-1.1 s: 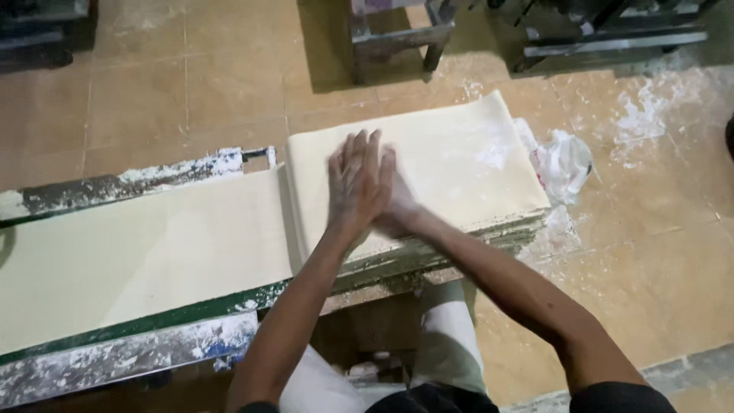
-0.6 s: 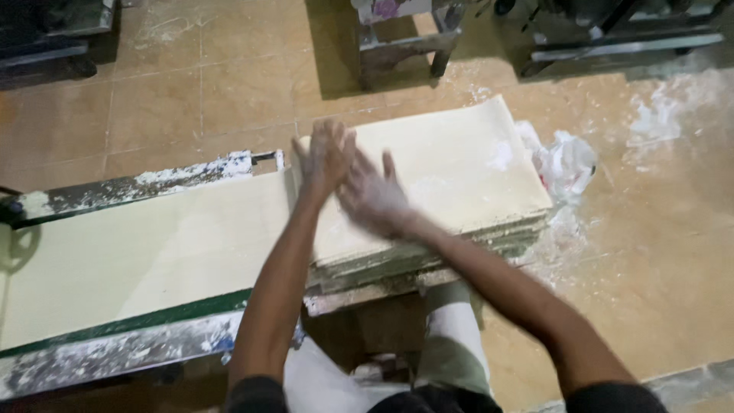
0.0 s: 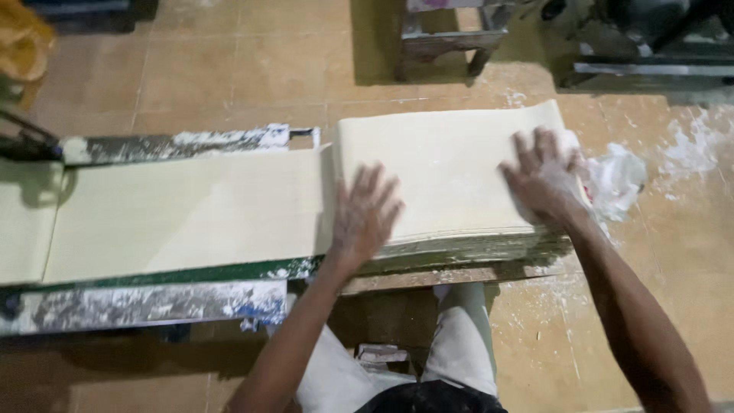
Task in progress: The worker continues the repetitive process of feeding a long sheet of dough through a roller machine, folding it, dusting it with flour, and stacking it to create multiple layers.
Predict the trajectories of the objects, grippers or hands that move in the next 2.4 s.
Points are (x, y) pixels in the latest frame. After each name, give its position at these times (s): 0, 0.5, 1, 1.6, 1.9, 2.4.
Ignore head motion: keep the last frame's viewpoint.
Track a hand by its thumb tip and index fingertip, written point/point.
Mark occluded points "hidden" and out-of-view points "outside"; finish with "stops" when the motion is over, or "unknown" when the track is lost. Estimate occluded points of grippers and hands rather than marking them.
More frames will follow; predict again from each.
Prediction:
long pale dough sheet: (183, 218) (183, 218) (180, 221) (187, 215) (203, 182) (343, 183)
left hand: (406, 212)/(400, 185) (225, 237)/(195, 226) (157, 264)/(139, 273) (139, 243)/(103, 242) (204, 224)/(199, 209) (511, 205)/(518, 188)
right hand: (492, 178)/(505, 147) (189, 223)/(179, 187) (152, 168)/(157, 161) (168, 162)/(169, 157) (195, 123)/(192, 118) (453, 86)/(450, 88)

